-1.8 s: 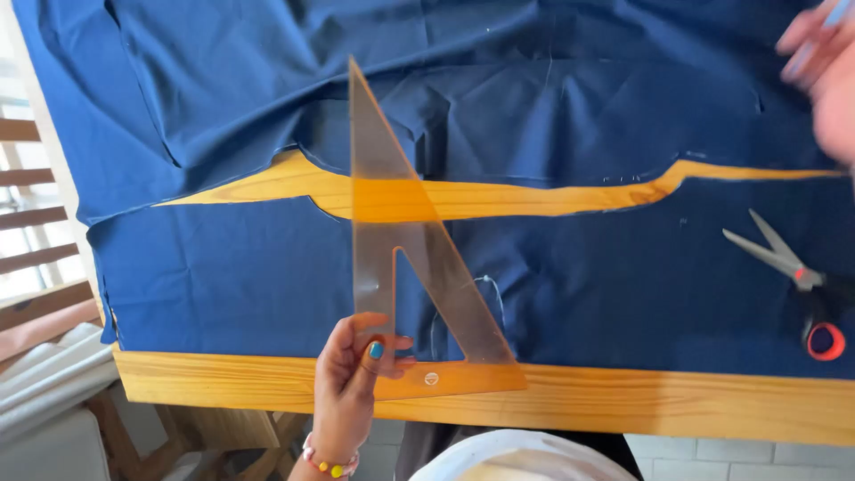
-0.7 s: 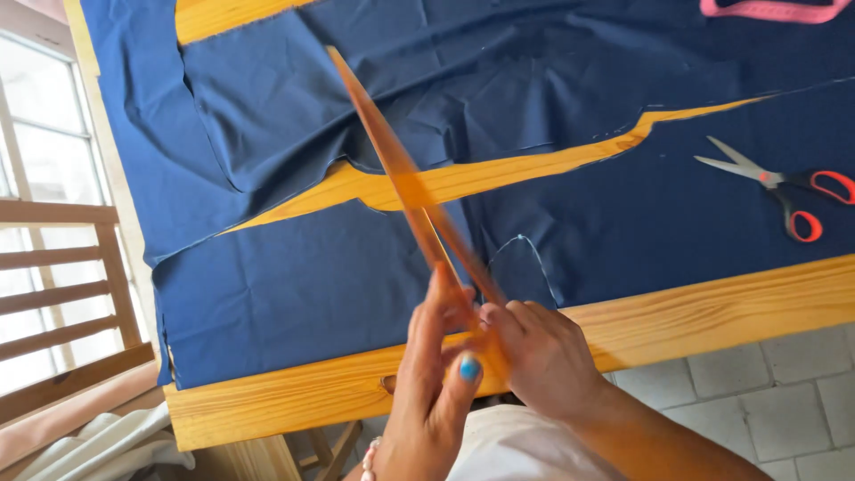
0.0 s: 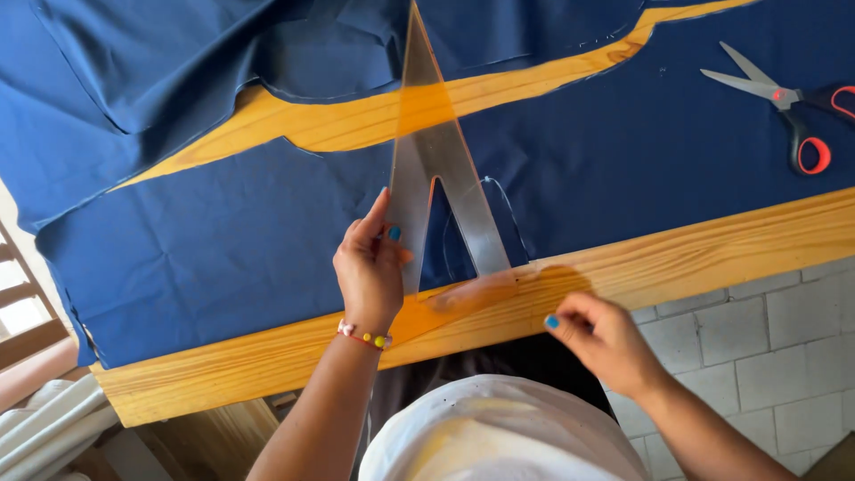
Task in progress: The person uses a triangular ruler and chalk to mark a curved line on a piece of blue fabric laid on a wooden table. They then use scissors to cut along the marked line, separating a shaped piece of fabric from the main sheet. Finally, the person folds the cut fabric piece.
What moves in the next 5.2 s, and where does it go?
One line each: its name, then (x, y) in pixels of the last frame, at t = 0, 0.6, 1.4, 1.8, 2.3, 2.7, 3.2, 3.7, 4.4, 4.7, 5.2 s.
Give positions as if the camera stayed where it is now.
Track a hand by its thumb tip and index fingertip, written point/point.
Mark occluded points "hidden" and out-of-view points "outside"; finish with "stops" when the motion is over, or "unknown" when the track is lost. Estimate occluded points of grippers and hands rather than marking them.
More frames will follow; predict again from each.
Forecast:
small light blue tailor's chalk: hidden hidden hidden hidden hidden hidden (503, 161) (482, 175) (479, 174) (483, 160) (480, 157)
left hand: (381, 242)/(388, 196) (398, 237)/(395, 196) (404, 236)/(396, 211) (416, 246)/(389, 210) (410, 243)/(389, 210) (410, 239)/(381, 203) (481, 267)/(486, 206) stops
right hand: (549, 322)/(555, 331) (552, 276)/(550, 261) (527, 283)/(503, 249) (526, 283)/(502, 249) (526, 281)/(503, 247) (548, 278)/(525, 260) (507, 165)/(494, 150) (485, 169)/(480, 170) (480, 171)/(477, 171) (486, 158)/(475, 152) (480, 155)/(476, 153)

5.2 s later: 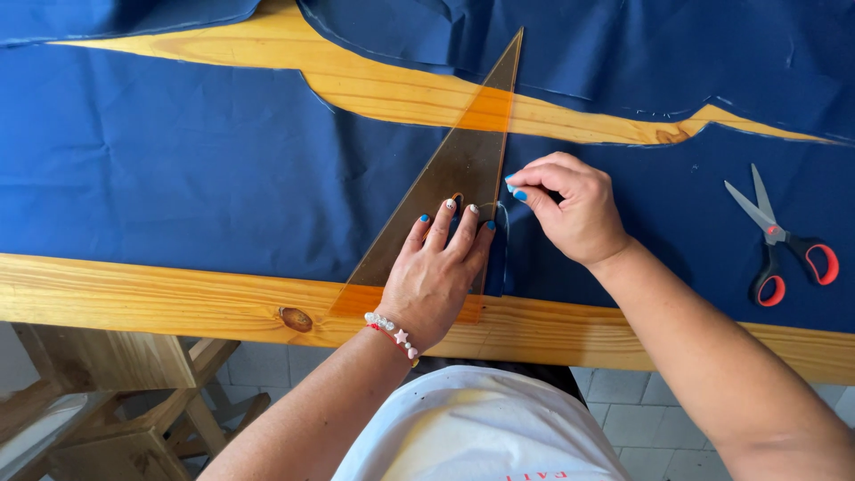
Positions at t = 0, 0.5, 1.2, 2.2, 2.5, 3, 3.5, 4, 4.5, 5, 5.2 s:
orange transparent triangular ruler: (458, 191) (456, 190) (456, 190) (457, 190) (458, 190) (455, 201) (459, 189) (435, 171) (384, 164) (432, 184) (437, 178)
small light blue tailor's chalk: (512, 187) (512, 194) (501, 205) (499, 190) (507, 137) (577, 306) (546, 367) (703, 404) outside outside outside
left hand: (464, 286)/(491, 228) (461, 289)/(490, 229) (461, 286)/(489, 230) (462, 286)/(488, 230) (462, 286)/(488, 229) (386, 300)/(353, 257) (362, 294)/(338, 273) (367, 277)/(326, 245) (386, 277)/(332, 235) (392, 306)/(328, 261) (382, 306)/(328, 267)
right hand: (512, 184)/(509, 182) (509, 191)/(510, 188) (505, 203)/(504, 206) (501, 184)/(507, 183) (514, 134)/(519, 128) (580, 305)/(587, 297) (551, 358)/(558, 350) (686, 389)/(696, 382) outside (720, 331)/(711, 315) (516, 344)/(513, 289)

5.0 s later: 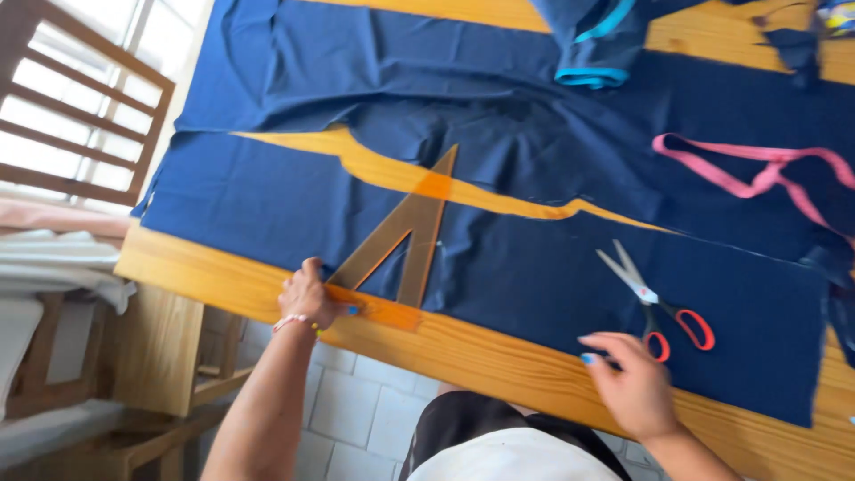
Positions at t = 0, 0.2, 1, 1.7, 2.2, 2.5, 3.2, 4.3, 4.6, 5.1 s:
orange transparent triangular ruler: (407, 240) (411, 236) (666, 145) (672, 155) stops
scissors with black and red handles: (648, 295) (648, 295) (648, 295) (639, 298) (642, 295) (525, 376) (414, 338) (440, 287) stops
left hand: (354, 310)/(320, 266) (347, 310)/(319, 272) (498, 280)/(476, 206) (507, 304)/(487, 231) (475, 322)/(475, 248) (383, 361)/(413, 313) (369, 344)/(399, 301) (379, 347)/(417, 294) (384, 351)/(426, 296) (384, 350)/(426, 296)
right hand: (594, 357)/(584, 340) (437, 352)/(445, 314) (692, 196)/(698, 177) (653, 340)/(675, 318) (654, 346)/(671, 335) (530, 437)/(530, 409) (400, 377)/(408, 380) (432, 323)/(445, 332) stops

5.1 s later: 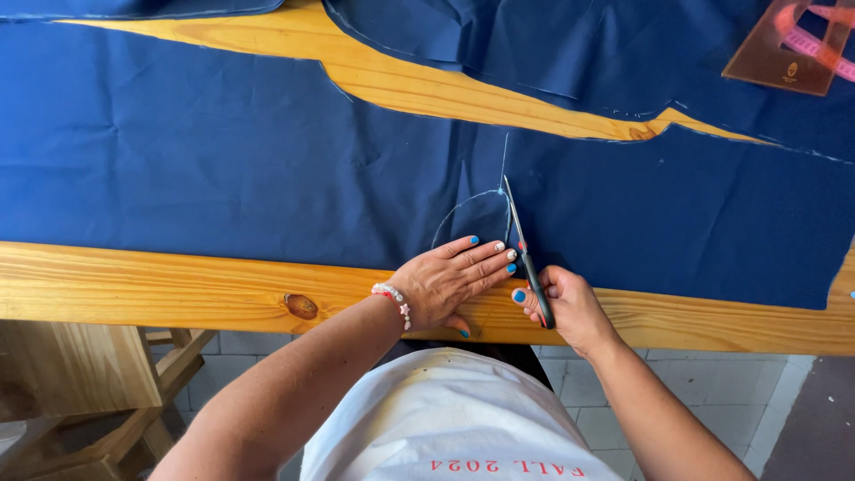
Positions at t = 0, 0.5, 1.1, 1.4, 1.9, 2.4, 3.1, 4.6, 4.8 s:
scissors with black and red handles: (522, 247) (525, 247) (529, 242) (532, 239) (533, 232) (537, 228) (541, 220) (488, 362) (439, 356)
left hand: (464, 336)/(510, 268) (464, 337)/(509, 270) (465, 337)/(507, 271) (464, 338)/(507, 270) (465, 336)/(507, 270) (463, 336)/(506, 270) (463, 337)/(507, 270) (375, 327)/(421, 252) (355, 318)/(412, 256)
right hand: (514, 291)/(529, 295) (515, 292)/(534, 299) (521, 287)/(539, 292) (525, 285)/(544, 289) (531, 278)/(551, 281) (539, 277)/(560, 277) (546, 267)/(568, 266) (484, 417)/(513, 411) (421, 403)/(455, 410)

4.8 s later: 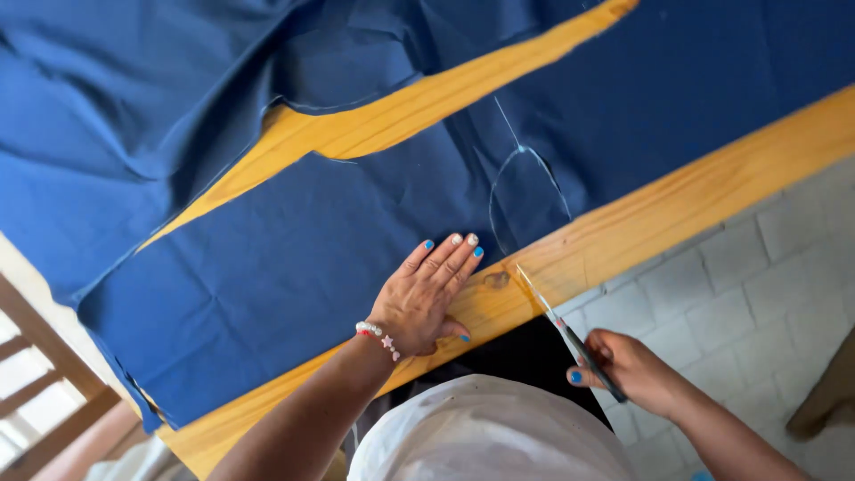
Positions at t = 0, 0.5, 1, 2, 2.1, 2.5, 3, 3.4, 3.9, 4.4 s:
scissors with black and red handles: (558, 323) (533, 300) (528, 294) (521, 293) (519, 293) (511, 289) (500, 280) (493, 278) (496, 269) (491, 266)
left hand: (465, 333)/(479, 254) (460, 339)/(476, 255) (460, 340)/(477, 257) (458, 340)/(475, 258) (458, 340)/(476, 259) (455, 341)/(472, 260) (456, 341)/(473, 259) (451, 340)/(470, 258) (446, 354)/(466, 258) (420, 342)/(457, 260)
right hand: (569, 373)/(604, 363) (529, 350)/(559, 342) (523, 337)/(552, 333) (528, 338)/(546, 337) (522, 341)/(543, 343) (496, 328)/(530, 333) (498, 326)/(514, 329) (498, 329)/(507, 329) (495, 316)/(500, 320) (490, 307)/(494, 315)

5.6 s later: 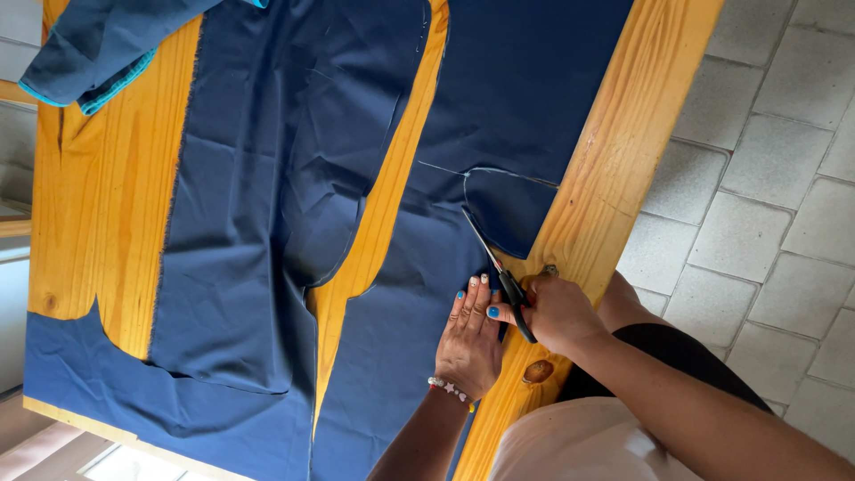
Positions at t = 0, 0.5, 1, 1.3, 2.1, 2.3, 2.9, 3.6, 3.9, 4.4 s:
scissors with black and red handles: (498, 266) (489, 258) (482, 256) (480, 256) (470, 248) (468, 248) (458, 242) (448, 228) (447, 227) (442, 222)
left hand: (498, 333)/(498, 290) (484, 337)/(491, 299) (490, 334)/(492, 298) (485, 332)/(495, 304) (468, 347)/(478, 324) (456, 348)/(466, 331) (474, 357)/(455, 311) stops
right hand: (517, 307)/(528, 313) (480, 305)/(519, 309) (470, 298)/(509, 310) (463, 299)/(502, 312) (451, 286)/(490, 306) (447, 286)/(483, 309) (433, 276)/(468, 301) (417, 255)/(444, 288) (416, 255)/(439, 285) (409, 244)/(437, 281)

